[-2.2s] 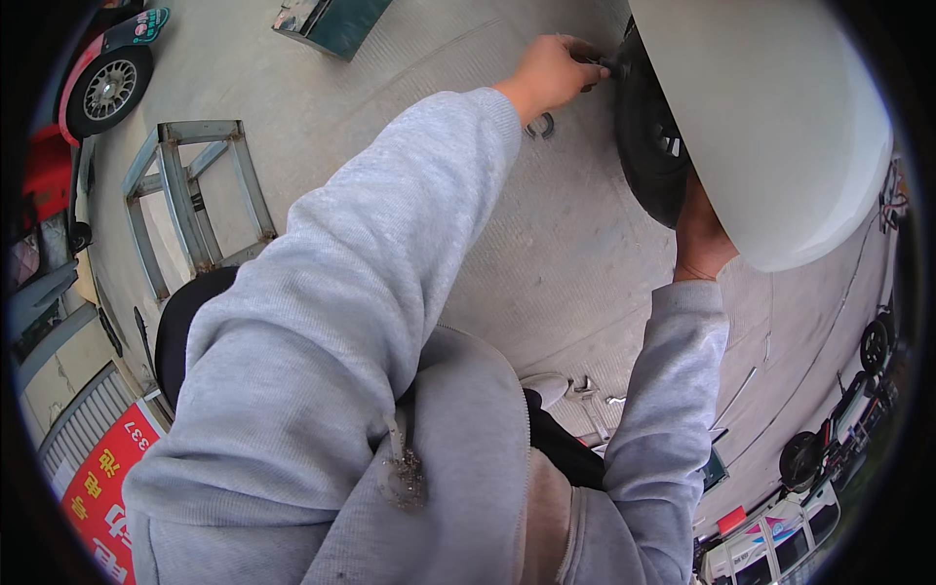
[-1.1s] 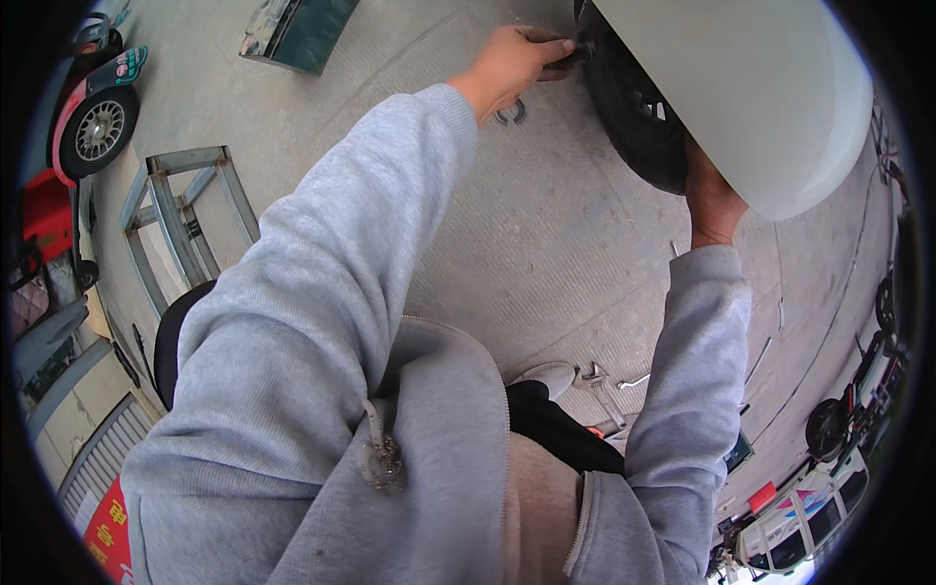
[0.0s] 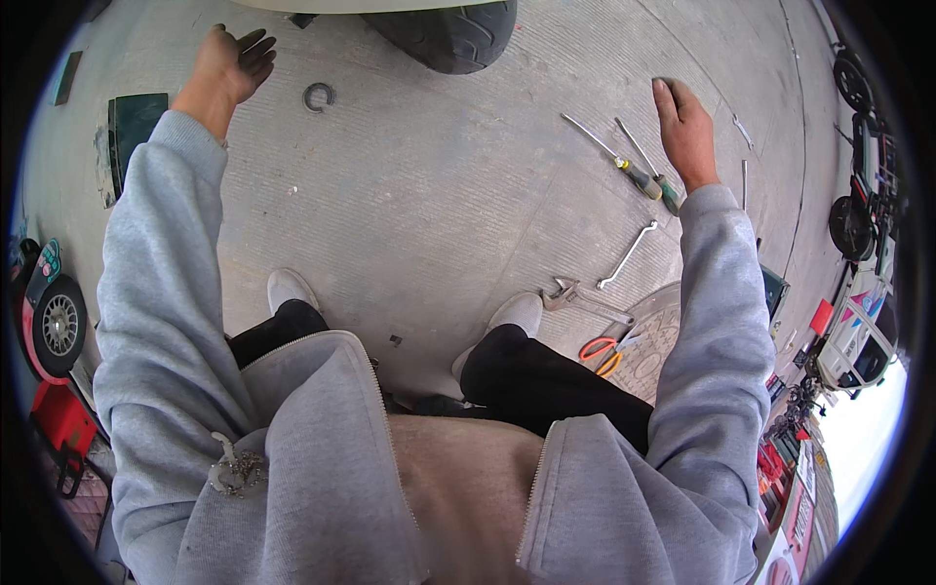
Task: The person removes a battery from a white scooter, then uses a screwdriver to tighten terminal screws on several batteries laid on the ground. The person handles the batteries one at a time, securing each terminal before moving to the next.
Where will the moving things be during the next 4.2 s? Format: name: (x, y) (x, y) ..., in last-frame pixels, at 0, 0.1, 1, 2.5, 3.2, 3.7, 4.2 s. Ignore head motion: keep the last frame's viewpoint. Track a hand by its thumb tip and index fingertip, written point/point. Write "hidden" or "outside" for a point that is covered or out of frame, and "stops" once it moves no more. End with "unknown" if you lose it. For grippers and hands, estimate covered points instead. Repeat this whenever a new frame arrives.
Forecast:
yellow and black screwdriver: (620, 162) (620, 163) (462, 173) (308, 154) (543, 286) (551, 252) (546, 244)
dark metal ring: (319, 97) (319, 97) (319, 97) (319, 97) (319, 97) (356, 320) (348, 318)
scooter front wheel: (446, 29) (446, 29) (446, 29) (446, 29) (446, 29) (446, 29) (409, 3)
left hand: (223, 27)/(267, 32) (198, 38)/(238, 50) (176, 174)/(206, 176) (114, 201)/(124, 186) (319, 134)/(338, 95) (364, 343)/(358, 316) outside
right hand: (653, 85)/(655, 83) (653, 158)/(657, 159) (499, 205)/(505, 201) (391, 153)/(407, 159) (580, 290)/(582, 286) (557, 195)/(568, 202) (445, 48)/outside

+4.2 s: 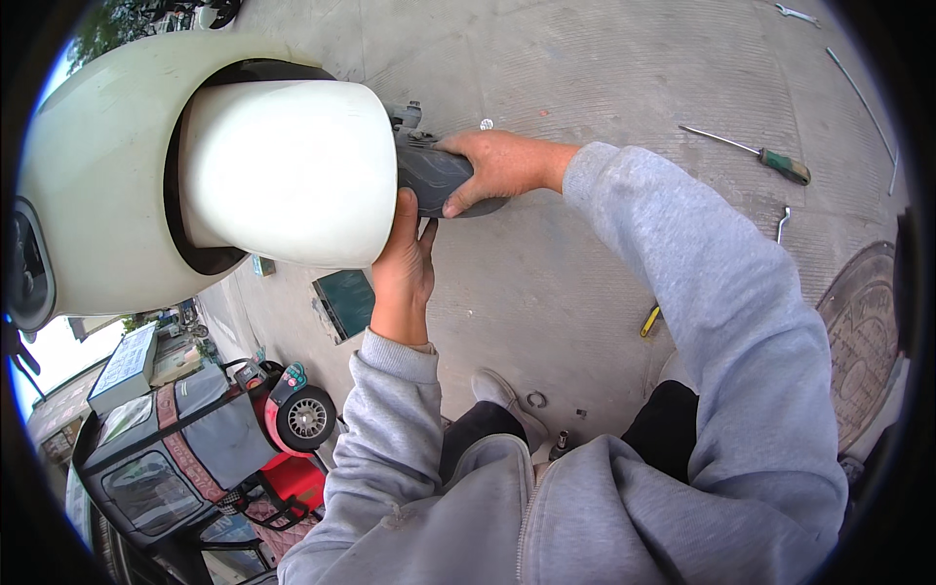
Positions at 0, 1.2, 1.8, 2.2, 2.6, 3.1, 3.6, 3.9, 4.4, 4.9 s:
yellow and black screwdriver: (655, 312) (655, 312) (655, 312) (655, 312) (655, 312) (655, 312) (655, 312) (676, 297) (679, 293) (671, 285)
scooter front wheel: (439, 178) (442, 175) (476, 182) stops
left hand: (408, 193)/(392, 186) (432, 251)/(427, 243) (392, 405)/(408, 379) (368, 346)/(373, 338) (363, 331)/(351, 342) (373, 335)/(361, 342) (392, 318)/(360, 295) (415, 322)/(391, 293) (277, 256)/(215, 209) (329, 89)/(307, 92)
right hand: (453, 217)/(445, 166) (497, 214)/(504, 154) (609, 307)/(616, 287) (632, 310)/(635, 291) (589, 322)/(583, 285) (754, 247)/(760, 224) (676, 303)/(673, 295) (682, 297)/(680, 291) (681, 291)/(677, 285) (670, 279)/(665, 273)

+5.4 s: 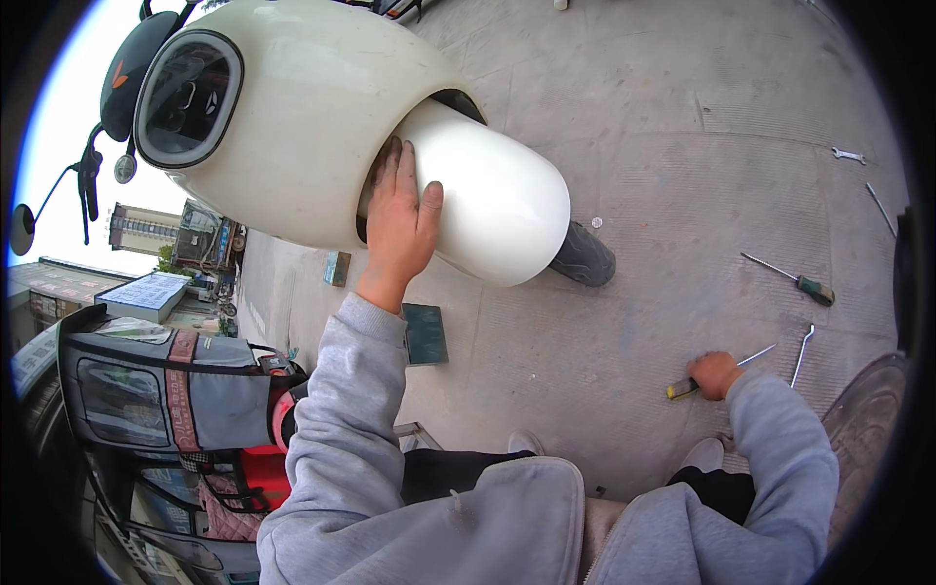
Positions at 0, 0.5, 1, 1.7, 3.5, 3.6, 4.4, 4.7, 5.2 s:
yellow and black screwdriver: (709, 377) (702, 378) (698, 380) (696, 381) (691, 377) (691, 376) (647, 384) (640, 379) (649, 372)
left hand: (441, 182)/(406, 144) (481, 128)/(465, 117) (654, 335)/(650, 317) (513, 255)/(514, 213) (466, 133)/(438, 122) (476, 128)/(447, 120) (537, 363)/(534, 328) (324, 322)/(387, 302) (402, 374)/(406, 377)
right hand: (702, 382)/(698, 376) (701, 387)/(696, 378) (697, 386)/(693, 380) (702, 393)/(700, 373) (700, 391)/(698, 373) (700, 390)/(698, 373) (656, 396)/(654, 376) (641, 394)/(651, 372) (654, 390)/(666, 363)

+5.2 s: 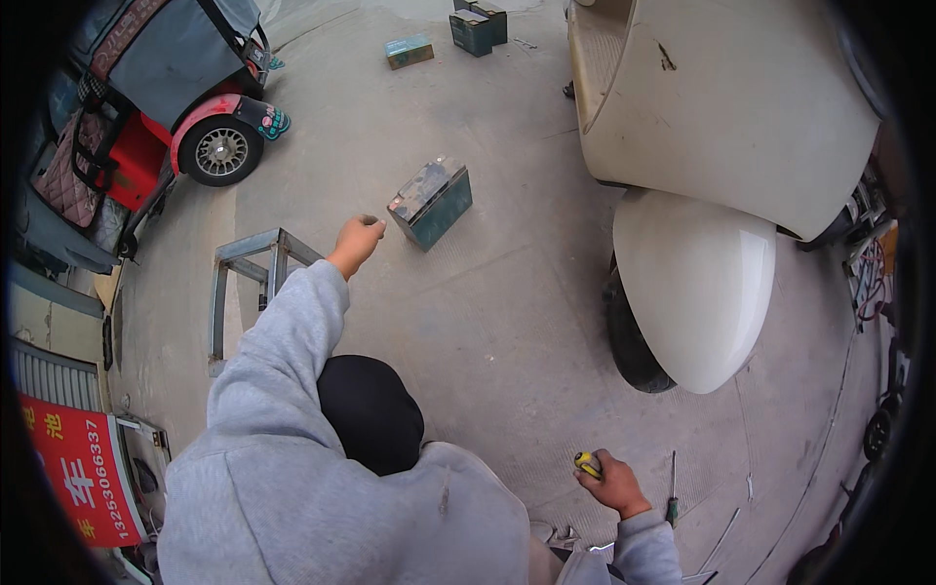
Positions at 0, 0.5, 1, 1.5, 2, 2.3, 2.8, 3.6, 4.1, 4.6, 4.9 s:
yellow and black screwdriver: (592, 467) (544, 403) (543, 421) (537, 415) (498, 263) (487, 181) (467, 201) (465, 105) (470, 93) (492, 72) (522, 61)
dusty dark green battery: (430, 203) (430, 203) (430, 203) (434, 204) (439, 190) (452, 189) (434, 203) (443, 106) (449, 111) (483, 66) (497, 53)
left hand: (386, 221)/(379, 222) (299, 304)/(301, 274) (354, 218)/(342, 196) (429, 203)/(431, 158) (451, 213)/(436, 170) (460, 209)/(442, 182) (428, 216)/(438, 236) (428, 119)/(430, 143) (441, 134)/(450, 163) (477, 81)/(491, 97) (504, 64)/(517, 87)
right hand: (574, 475)/(593, 464) (531, 411)/(550, 404) (529, 423)/(546, 420) (523, 417)/(541, 414) (475, 268)/(490, 262) (474, 165)/(483, 180) (453, 186)/(459, 198) (449, 104)/(462, 88) (459, 99)/(476, 86) (480, 75)/(503, 78) (507, 63)/(526, 73)

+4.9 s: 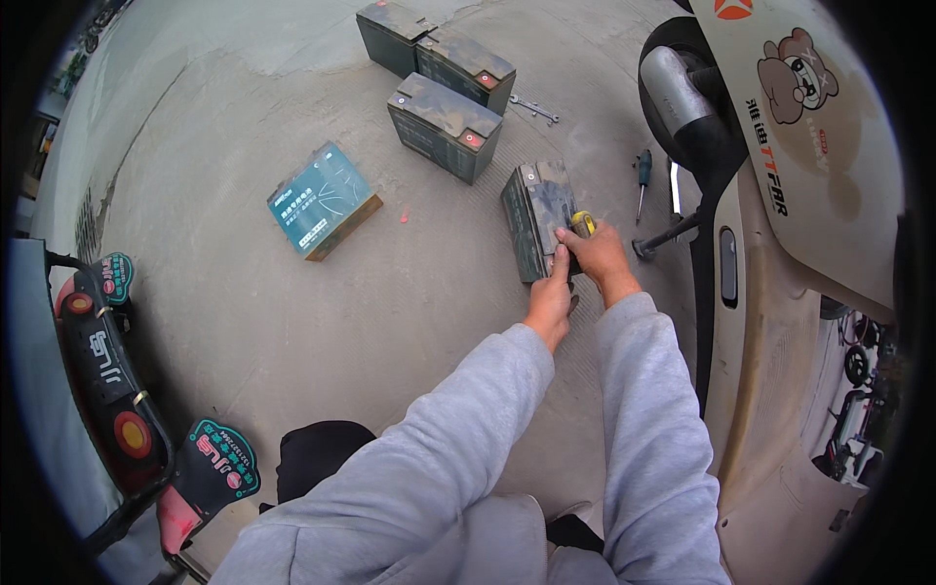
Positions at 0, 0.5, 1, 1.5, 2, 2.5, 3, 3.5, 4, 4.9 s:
yellow and black screwdriver: (586, 228) (610, 237) (600, 198) (577, 191) (567, 183) stops
dusty teal battery with white lettering: (323, 200) (323, 200) (331, 215) (331, 227) (338, 230) (339, 225) (358, 218) (359, 121) (345, 149) (340, 147)
teal-handled screwdriver: (642, 180) (642, 180) (642, 180) (642, 180) (642, 180) (642, 180) (642, 180) (642, 180) (642, 180) (661, 193)
left hand: (560, 247)/(572, 265) (381, 212)/(354, 223) (298, 237)/(270, 227) (273, 236)/(274, 258) (286, 225)/(301, 228) (281, 209)/(302, 210) (300, 168)/(328, 182) (341, 74)/(344, 87) (351, 80)/(338, 97) (344, 85)/(333, 99)
right hand: (558, 233)/(584, 234) (582, 242)/(609, 241) (587, 209)/(601, 207) (573, 204)/(585, 187) (321, 155)/(350, 159) (339, 165)/(361, 163) (368, 218)/(400, 182) (370, 149)/(391, 133) (629, 195)/(636, 182) (632, 190)/(640, 190)

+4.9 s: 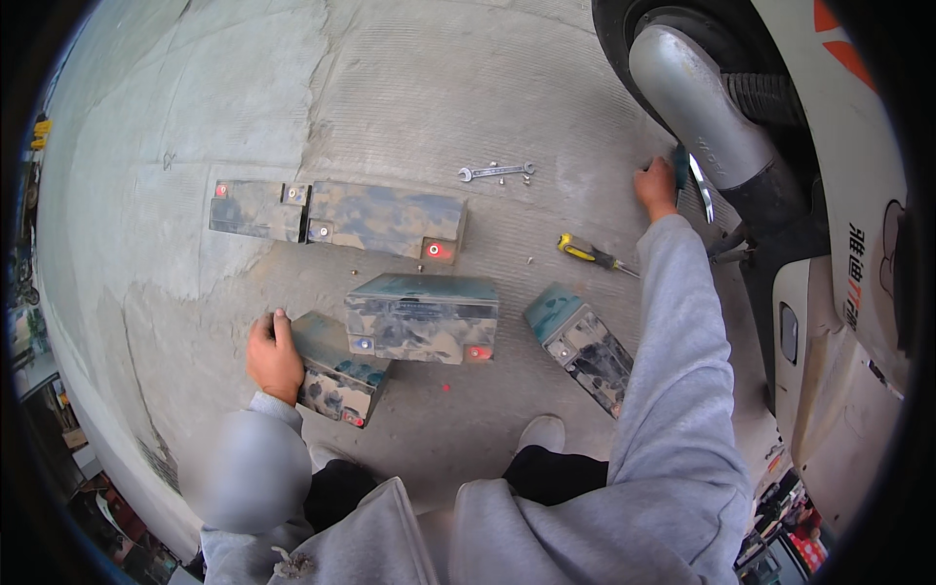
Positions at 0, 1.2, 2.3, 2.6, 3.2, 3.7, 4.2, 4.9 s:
bunch of small terminal screws: (512, 177) (512, 177) (506, 176) (505, 173) (499, 173) (533, 208) hidden hidden
left hand: (279, 311)/(282, 321) (282, 310)/(284, 319) (283, 309)/(284, 322) (284, 311)/(286, 322) (292, 313)/(293, 323) (298, 303)/(300, 311) (317, 292)/(323, 270) (383, 274)/(393, 267)
right hand: (640, 169)/(647, 162) (530, 189)/(521, 178) (510, 186)/(523, 183) (500, 182)/(516, 178) (499, 174)/(515, 169) (524, 162)/(526, 190) (399, 300)/(416, 294) (412, 307)/(422, 310)

